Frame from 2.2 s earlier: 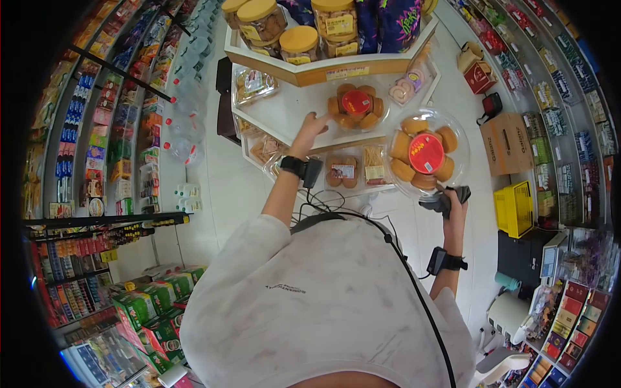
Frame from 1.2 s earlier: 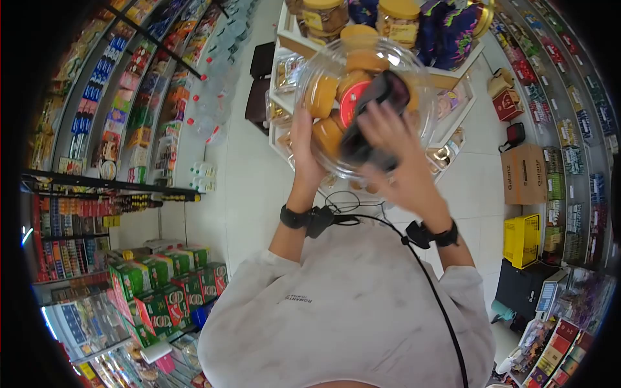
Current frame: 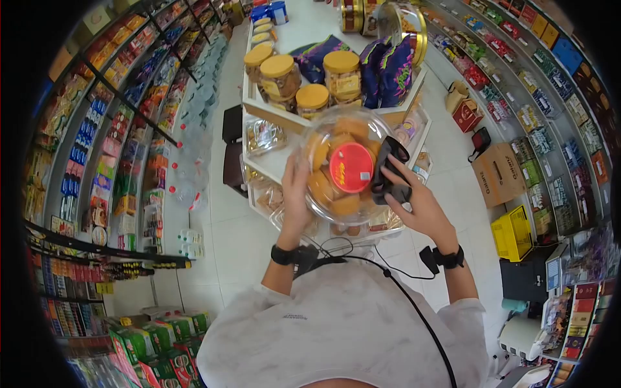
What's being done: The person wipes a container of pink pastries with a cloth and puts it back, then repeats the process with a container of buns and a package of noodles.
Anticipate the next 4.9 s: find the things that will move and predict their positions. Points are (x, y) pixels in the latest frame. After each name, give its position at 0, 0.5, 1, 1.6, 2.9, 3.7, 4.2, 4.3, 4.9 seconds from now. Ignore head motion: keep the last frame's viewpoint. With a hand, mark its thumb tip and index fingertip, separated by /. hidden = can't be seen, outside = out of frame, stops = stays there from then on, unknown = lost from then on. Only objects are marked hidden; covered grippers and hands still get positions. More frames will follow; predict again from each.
round clear container of buns with red label: (350, 166) (336, 168) (325, 173) (306, 194) (358, 155) stops
grey and pink cleaning cloth: (390, 169) (379, 179) (339, 205) (318, 198) (443, 219) (456, 216) (439, 226) (436, 229) (442, 222)
left hand: (302, 158)/(305, 144) (291, 162)/(298, 148) (277, 170)/(288, 157) (263, 188)/(272, 180) (332, 151)/(338, 150) (334, 153)/(330, 154) (336, 152)/(333, 152) (335, 153)/(333, 152) (323, 170)/(324, 171)
right hand: (391, 201)/(387, 172) (379, 219)/(371, 190) (359, 240)/(336, 215) (328, 222)/(313, 202) (448, 209)/(446, 219) (461, 207)/(458, 216) (443, 216)/(442, 227) (440, 220)/(440, 231) (444, 204)/(439, 211)

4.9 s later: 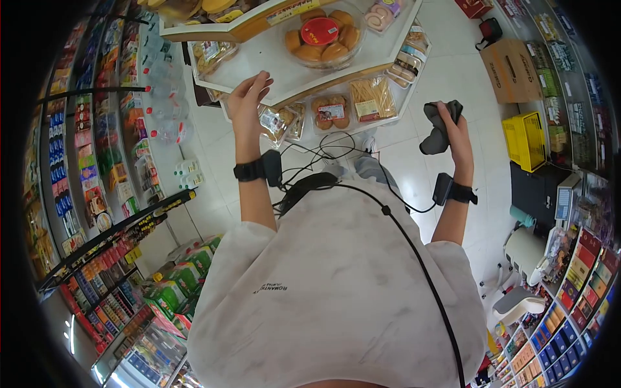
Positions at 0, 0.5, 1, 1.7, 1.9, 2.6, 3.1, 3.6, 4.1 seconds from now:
grey and pink cleaning cloth: (440, 127) (398, 128) (394, 119) (396, 115) (398, 118) (430, 160) (422, 165) (417, 76) (396, 71)
clear package of noodles: (372, 99) (372, 99) (372, 99) (374, 100) (374, 100) (390, 123) (325, 114) (201, 123) (187, 117)
left hand: (261, 76)/(265, 75) (279, 108)/(291, 111) (291, 110)/(300, 114) (288, 112)/(298, 115) (287, 112)/(296, 115) (334, 124)/(331, 122) (318, 142)/(303, 100) (180, 175)/(173, 128) (136, 195)/(141, 133)
right hand: (441, 104)/(436, 110) (397, 117)/(402, 119) (393, 109)/(395, 112) (393, 108)/(398, 108) (394, 109)/(400, 112) (430, 149)/(430, 151) (424, 149)/(426, 142) (445, 68)/(423, 40) (373, 96)/(378, 42)

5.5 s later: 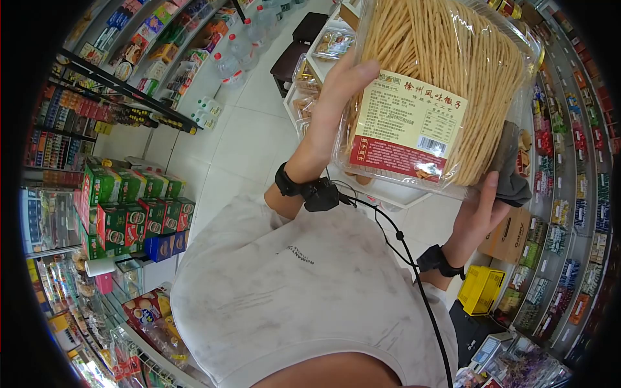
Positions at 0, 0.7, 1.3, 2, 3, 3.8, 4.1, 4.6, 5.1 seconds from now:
grey and pink cleaning cloth: (507, 167) (504, 173) (489, 163) (494, 179) (487, 165) (498, 213) (491, 222) (508, 212) (514, 218)
clear package of noodles: (437, 92) (438, 100) (453, 114) (463, 118) (468, 176) (461, 147) (459, 164) (453, 208) (470, 178)
left hand: (368, 64)/(391, 49) (370, 76)/(385, 59) (409, 99)/(413, 72) (422, 100)/(424, 76) (451, 162)/(450, 131) (414, 109)/(422, 107) (438, 134)/(440, 118) (444, 212)/(462, 179) (446, 155)/(452, 132)
right hand: (494, 175)/(509, 158) (492, 175)/(501, 159) (461, 175)/(481, 147) (470, 189)/(480, 173) (452, 188)/(473, 157) (506, 216)/(505, 193) (486, 224)/(497, 215) (512, 209)/(502, 200) (518, 210)/(504, 193)

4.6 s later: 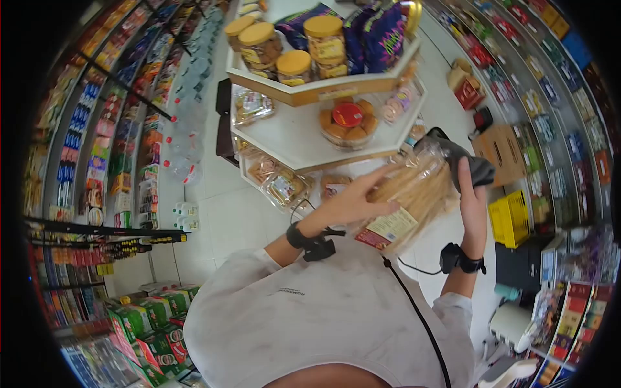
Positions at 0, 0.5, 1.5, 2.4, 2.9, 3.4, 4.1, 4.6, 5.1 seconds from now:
grey and pink cleaning cloth: (464, 163) (479, 160) (444, 111) (447, 145) (407, 169) (434, 173) (431, 190) stops
clear package of noodles: (408, 197) (409, 159) (418, 192) (353, 119) (325, 80) (368, 101) (388, 114) (391, 111) (390, 109)
left hand: (398, 208)/(402, 165) (365, 162)/(364, 132) (351, 167)/(367, 156) (293, 146)/(311, 131) (328, 127)/(307, 101) (311, 136)/(333, 116) (307, 142)/(329, 113) (318, 142)/(331, 101) (319, 133)/(330, 93)
right hand: (463, 160)/(453, 155) (476, 151)/(456, 144) (459, 181)/(440, 169) (474, 153)/(453, 130) (403, 181)/(390, 158) (448, 159)/(429, 132) (449, 177)/(433, 144) stops

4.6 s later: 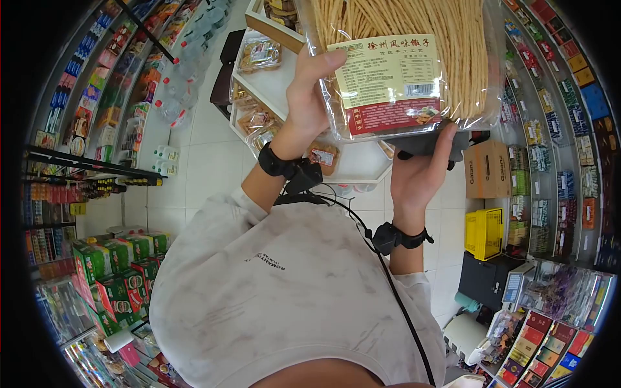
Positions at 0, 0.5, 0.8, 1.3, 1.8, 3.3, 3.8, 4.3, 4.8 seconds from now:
grey and pink cleaning cloth: (427, 144) (426, 143) (425, 141) (423, 140) (423, 139) (422, 137) (376, 138) (386, 136) (382, 133)
clear package of noodles: (406, 53) (405, 52) (405, 51) (402, 50) (402, 49) (398, 42) (400, 44) (427, 56) (418, 66)
left hand: (331, 57)/(352, 31) (334, 50)/(352, 25) (336, 48)/(353, 25) (334, 48)/(353, 27) (335, 46)/(353, 26) (323, 39)/(349, 21) (330, 25)/(348, 19) (214, 68)/(236, 39) (398, 277)/(430, 272)
right hand: (453, 131)/(442, 103) (452, 131)/(441, 104) (452, 129)/(440, 102) (450, 127)/(437, 101) (450, 127)/(437, 100) (449, 123)/(438, 98) (430, 123)/(415, 100) (441, 129)/(427, 106) (440, 130)/(426, 107)

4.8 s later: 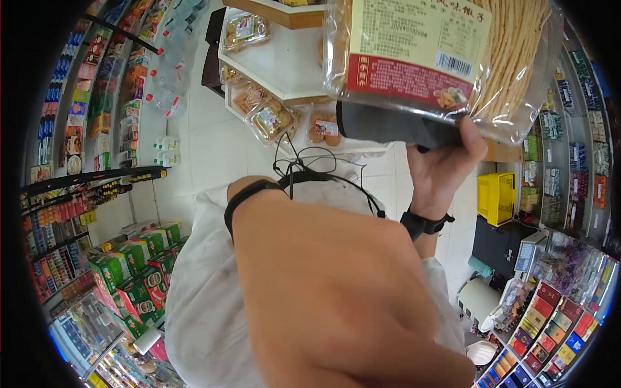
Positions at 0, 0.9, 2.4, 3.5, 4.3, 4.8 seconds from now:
grey and pink cleaning cloth: (396, 126) (382, 131) hidden (514, 151) (513, 142) (507, 134)
clear package of noodles: (439, 41) (413, 25) (434, 73) (425, 86) (428, 84) (430, 61)
left hand: (412, 344)/(442, 370) (316, 11)/outside (330, 81)/(339, 21) (333, 63)/(348, 36) (339, 60)/(355, 37) (332, 55)/(349, 46)
right hand: (469, 126)/(450, 91) (443, 117)/(425, 83) (495, 153)/(487, 125) (508, 147)/(496, 126) (506, 144)/(492, 121) (500, 135)/(493, 117)

